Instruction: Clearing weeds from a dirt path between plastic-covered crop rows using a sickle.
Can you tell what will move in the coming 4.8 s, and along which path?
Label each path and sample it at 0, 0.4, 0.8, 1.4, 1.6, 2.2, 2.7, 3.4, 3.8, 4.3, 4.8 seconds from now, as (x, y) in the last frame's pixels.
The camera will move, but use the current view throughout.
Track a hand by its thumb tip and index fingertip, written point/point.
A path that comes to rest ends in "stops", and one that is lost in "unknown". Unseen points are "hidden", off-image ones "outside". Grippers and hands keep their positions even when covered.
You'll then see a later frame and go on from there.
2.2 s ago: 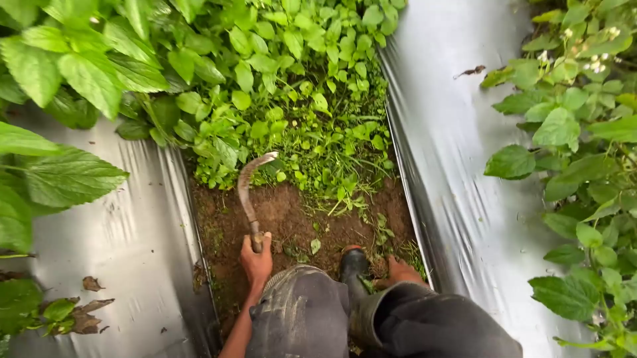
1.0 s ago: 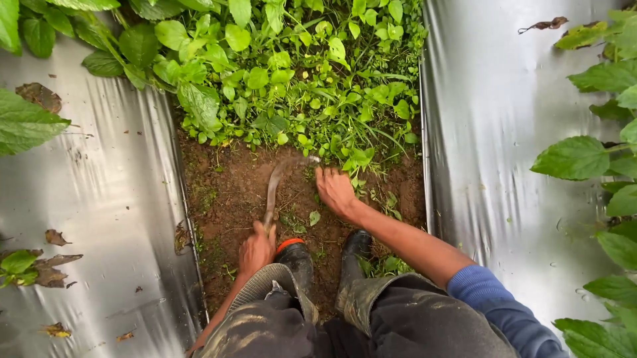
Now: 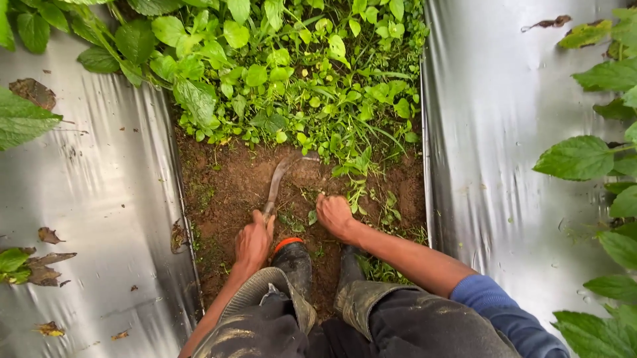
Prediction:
curved sickle with wooden handle: (271, 201) (259, 208) (259, 205) (283, 187) (278, 189) (286, 190) (262, 196) (266, 197) (284, 198) (287, 196) (269, 202)
left hand: (276, 220)/(263, 222) (268, 227)/(253, 227) (268, 227)/(259, 231) (285, 207)/(277, 209) (282, 214)/(267, 209) (287, 214)/(272, 206) (268, 218)/(256, 218) (267, 220)/(259, 214) (279, 220)/(269, 214) (288, 217)/(274, 208) (273, 224)/(261, 221)
right hand: (326, 209)/(328, 205) (350, 205)/(353, 207) (332, 172)/(313, 154) (342, 171)/(341, 165) (340, 192)/(340, 188) (332, 202)/(339, 198) (343, 194)/(348, 190) (344, 187)/(324, 173) (370, 198)/(368, 192) (386, 212)/(385, 210) (388, 216)/(384, 209)

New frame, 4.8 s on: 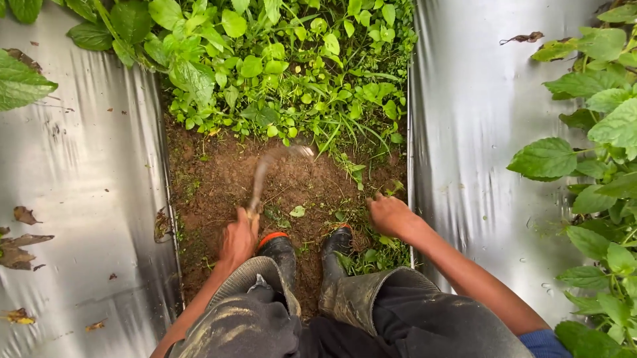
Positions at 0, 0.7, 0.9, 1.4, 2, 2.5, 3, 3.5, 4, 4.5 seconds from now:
curved sickle with wooden handle: (256, 197) (225, 164) (224, 170) (235, 180) (211, 192) (218, 182) (226, 166) (232, 168) (238, 185) (233, 181)
left hand: (259, 219)/(247, 216) (236, 176)/(233, 185) (238, 185)/(235, 194) (244, 203)/(240, 205) (230, 215)/(224, 217) (231, 201)/(228, 206) (237, 180)/(228, 184) (247, 185)/(237, 190) (253, 206)/(238, 206) (246, 200)/(235, 205)
right hand: (373, 214)/(369, 208) (296, 162)/(294, 158) (280, 155)/(267, 137) (289, 131)/(291, 127) (270, 150)/(289, 155) (260, 132)/(260, 126) (274, 143)/(268, 126) (290, 149)/(287, 117) (310, 153)/(293, 115) (310, 137)/(289, 113)

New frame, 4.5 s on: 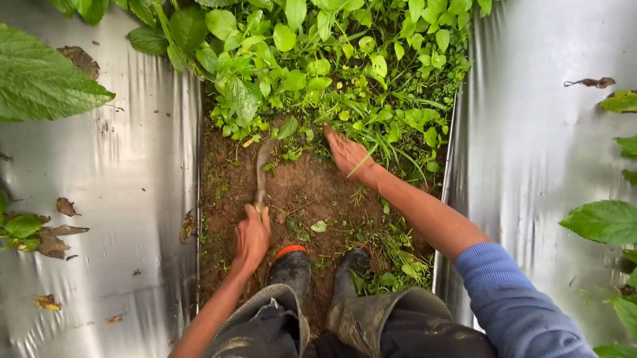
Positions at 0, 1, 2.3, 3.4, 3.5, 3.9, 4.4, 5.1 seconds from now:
curved sickle with wooden handle: (261, 191) (258, 190) (270, 187) (257, 176) (264, 183) (263, 198) (237, 195) (241, 197)
left hand: (271, 212)/(260, 215) (271, 209)/(257, 210) (278, 209)/(264, 205) (270, 196)/(260, 201) (273, 201)/(268, 207) (272, 218)/(261, 218) (251, 215)/(239, 216) (252, 217)/(241, 218)
right hand: (343, 157)/(326, 130) (339, 151)/(328, 131) (344, 159)/(329, 127) (321, 198)/(315, 196) (318, 193)/(314, 190) (324, 182)/(320, 177) (296, 185)/(265, 156) (306, 181)/(301, 163)

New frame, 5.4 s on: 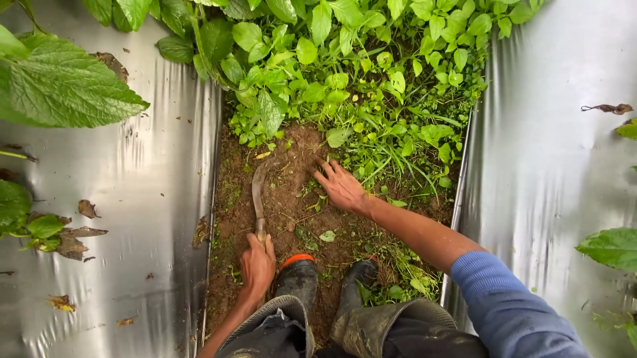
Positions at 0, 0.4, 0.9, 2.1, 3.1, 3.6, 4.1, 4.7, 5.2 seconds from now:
curved sickle with wooden handle: (260, 217) (248, 207) (235, 220) (232, 221) (241, 217) (261, 216) (268, 216) (262, 202) (269, 201)
left hand: (270, 235)/(258, 234) (263, 228)/(253, 232) (253, 239)/(250, 244) (248, 245)/(244, 246) (257, 240)/(251, 242) (271, 238)/(259, 237) (273, 232)/(260, 232) (270, 227)/(260, 227) (275, 224)/(262, 221)
right hand: (328, 185)/(316, 172) (294, 174)/(285, 155) (296, 157)/(259, 146) (269, 164)/(276, 171) (284, 160)/(286, 170) (313, 207)/(311, 190) (321, 210)/(320, 184) (329, 211)/(323, 196) (342, 216)/(340, 194)

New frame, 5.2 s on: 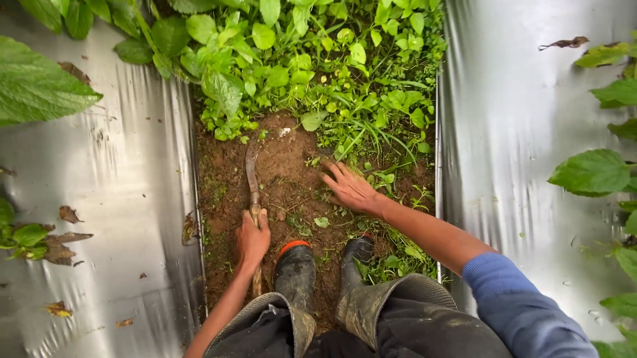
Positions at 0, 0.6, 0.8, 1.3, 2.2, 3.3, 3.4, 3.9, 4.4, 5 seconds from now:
curved sickle with wooden handle: (254, 193) (243, 198) (242, 196) (242, 198) (243, 251) (237, 252) (240, 248) (261, 221) (263, 200) (267, 174)
handful of grass and leafy weeds: hidden hidden (370, 128) (370, 128) (370, 128) (370, 128) (370, 128) (370, 128) (370, 128) (378, 105)
left hand: (262, 214)/(251, 214) (253, 222)/(250, 224) (252, 219)/(247, 222) (254, 221)/(242, 222) (246, 263)/(241, 274) (245, 271)/(235, 277) (245, 267)/(235, 271) (263, 241)/(254, 242) (272, 226)/(257, 228) (276, 202)/(265, 206)
right hand: (328, 197)/(322, 175) (287, 188)/(278, 178) (280, 222)/(276, 196) (320, 195)/(315, 190) (321, 207)/(318, 200) (314, 201)/(301, 198) (319, 200)/(311, 199) (369, 231)/(369, 229) (357, 190)/(355, 190) (369, 116)/(375, 123)

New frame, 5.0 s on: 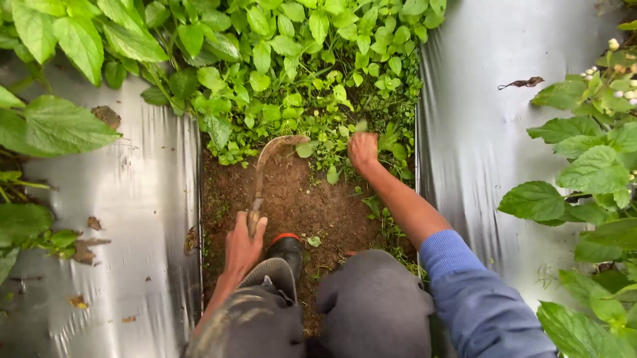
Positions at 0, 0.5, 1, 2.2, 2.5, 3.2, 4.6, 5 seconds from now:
curved sickle with wooden handle: (258, 196) (315, 160) (281, 175) (306, 192) (297, 165) (269, 183) (328, 166) (335, 167)
handful of grass and leafy weeds: (366, 134) (369, 139) (373, 187) (404, 236) (403, 255) stops
left hand: (264, 221)/(256, 223) (313, 181)/(303, 178) (284, 194)/(278, 201) (307, 209)/(292, 217) (299, 181)/(287, 192) (274, 200)/(269, 212) (333, 188)/(326, 193) (343, 195)/(339, 204)
right hand: (359, 145)/(364, 150) (360, 147)/(364, 149) (361, 200)/(364, 201) (386, 258)/(396, 243) (391, 275)/(394, 271) (339, 162)/(358, 130) (357, 200)/(360, 196) (356, 187)/(356, 186)

